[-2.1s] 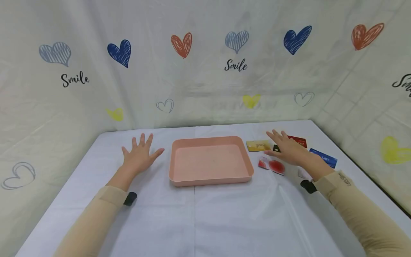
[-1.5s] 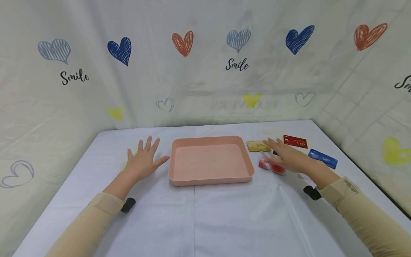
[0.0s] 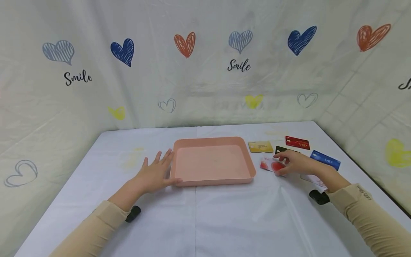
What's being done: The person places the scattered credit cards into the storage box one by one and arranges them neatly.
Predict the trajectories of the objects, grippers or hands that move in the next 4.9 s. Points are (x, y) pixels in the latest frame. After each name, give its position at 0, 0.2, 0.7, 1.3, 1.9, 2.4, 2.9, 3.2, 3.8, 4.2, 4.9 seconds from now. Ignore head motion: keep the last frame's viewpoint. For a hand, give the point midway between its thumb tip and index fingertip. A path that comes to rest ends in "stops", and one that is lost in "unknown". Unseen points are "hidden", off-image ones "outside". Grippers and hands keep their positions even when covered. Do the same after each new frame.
white card with red circles: (274, 166) (273, 165) (273, 165) (273, 163) (271, 156) (263, 151) (250, 150) (245, 150) (235, 149) (228, 149) (215, 150)
right hand: (280, 167) (280, 167) (280, 168) (280, 167) (278, 159) (270, 154) (256, 153) (252, 152) (242, 150) (235, 150) (221, 151)

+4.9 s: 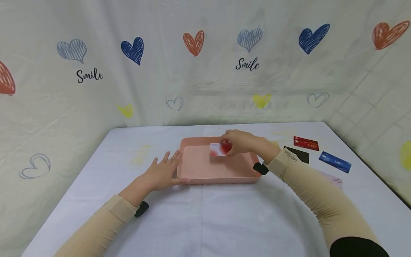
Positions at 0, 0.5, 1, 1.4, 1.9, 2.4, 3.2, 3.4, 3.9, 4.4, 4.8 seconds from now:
white card with red circles: (222, 149) (212, 149) (205, 152) (201, 152) (197, 153) stops
right hand: (228, 150) (219, 150) (213, 153) (207, 153) (204, 154) (203, 155) (202, 153) stops

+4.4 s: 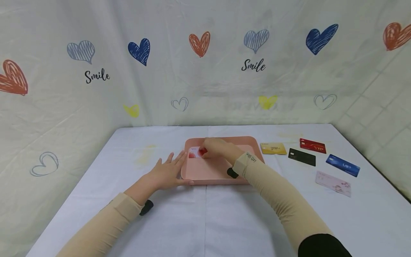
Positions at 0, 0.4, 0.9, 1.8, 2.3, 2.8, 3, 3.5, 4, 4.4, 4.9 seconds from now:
right hand: (205, 155) (203, 154) (208, 150) (222, 141) (238, 136) (257, 133) (262, 134) (273, 136) (282, 139) (287, 142) (288, 147)

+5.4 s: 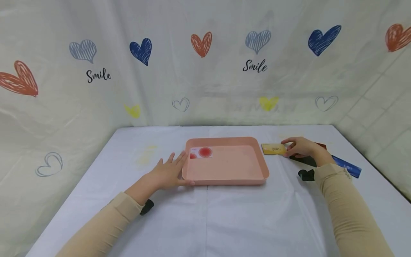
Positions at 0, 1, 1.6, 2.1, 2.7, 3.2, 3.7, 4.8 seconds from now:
gold VIP card: (274, 149) (277, 147) (278, 140) (277, 139) (267, 139) (258, 142) (245, 149) (221, 159)
right hand: (289, 150) (290, 148) (292, 142) (290, 142) (281, 142) (270, 146) (258, 152) (236, 164)

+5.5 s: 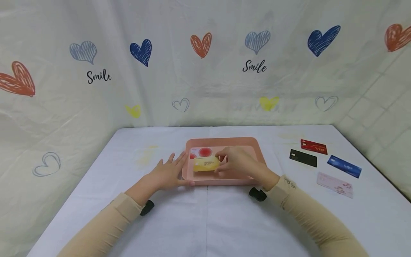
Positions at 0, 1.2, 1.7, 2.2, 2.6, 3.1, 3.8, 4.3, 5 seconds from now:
right hand: (221, 168) (214, 169) (213, 167) (213, 166) (213, 166) (212, 164) (219, 156) (232, 151) (255, 153)

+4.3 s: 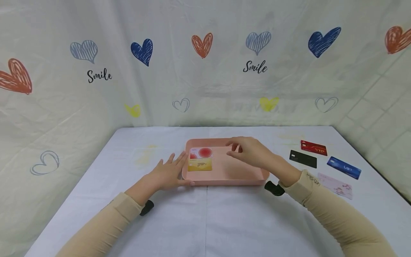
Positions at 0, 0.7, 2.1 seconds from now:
right hand: (233, 151) (255, 154) (297, 152)

